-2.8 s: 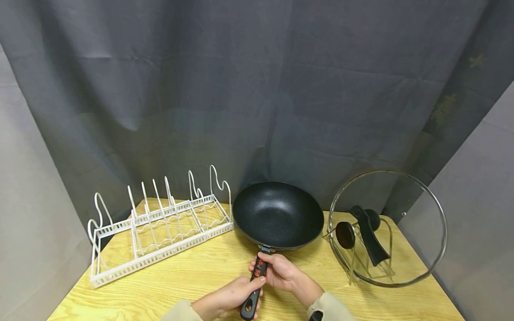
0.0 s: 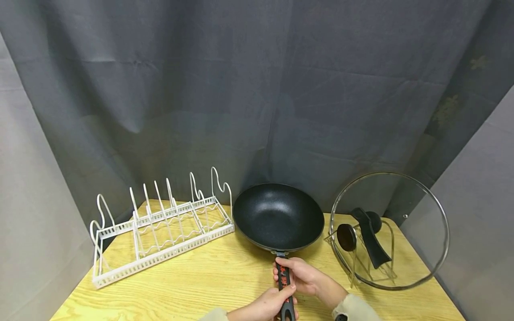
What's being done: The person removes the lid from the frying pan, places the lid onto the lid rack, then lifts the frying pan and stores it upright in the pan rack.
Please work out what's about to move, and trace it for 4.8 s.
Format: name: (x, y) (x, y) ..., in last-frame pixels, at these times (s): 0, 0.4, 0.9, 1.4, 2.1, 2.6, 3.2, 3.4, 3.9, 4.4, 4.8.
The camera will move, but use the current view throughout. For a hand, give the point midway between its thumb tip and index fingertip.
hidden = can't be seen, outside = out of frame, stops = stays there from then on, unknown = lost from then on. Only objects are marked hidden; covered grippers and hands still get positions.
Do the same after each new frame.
black frying pan: (279, 221) (279, 221) (279, 221) (278, 221) (278, 220) (279, 222) (283, 215) (284, 213) (286, 206) (288, 200) (290, 195)
right hand: (281, 258) (280, 258) (279, 257) (283, 255) (282, 255) (283, 256) (284, 253) (285, 253) (287, 249) (287, 244) (287, 241)

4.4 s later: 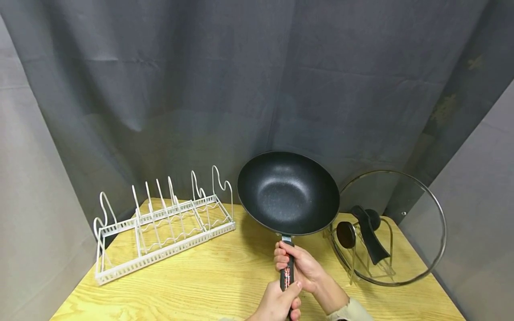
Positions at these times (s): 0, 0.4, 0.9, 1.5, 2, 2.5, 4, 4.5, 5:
black frying pan: (288, 198) (291, 192) (293, 187) (290, 182) (286, 177) (282, 171) (261, 163) (248, 160) (235, 162)
left hand: (308, 284) (306, 284) (306, 281) (303, 285) (301, 285) (300, 279) (284, 277) (279, 274) (274, 273)
right hand: (287, 241) (287, 237) (286, 237) (283, 238) (281, 239) (278, 239) (258, 236) (252, 237) (246, 240)

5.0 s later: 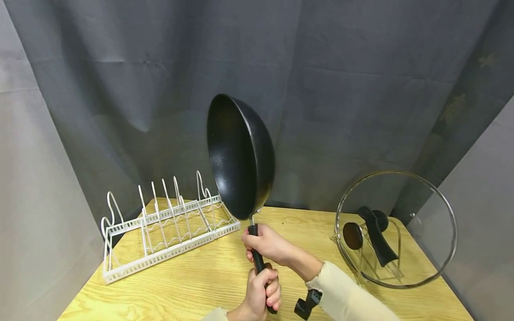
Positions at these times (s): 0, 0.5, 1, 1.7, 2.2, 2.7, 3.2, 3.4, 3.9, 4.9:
black frying pan: (242, 162) (234, 165) (227, 167) (220, 170) (216, 175) (214, 179) (214, 184) stops
left hand: (281, 273) (275, 272) (270, 269) (261, 267) (256, 267) (254, 266) (253, 266) (253, 265) (254, 262) (256, 258)
right hand: (252, 240) (247, 241) (244, 241) (235, 240) (231, 240) (230, 241) (231, 243) (230, 244) (231, 242) (229, 239)

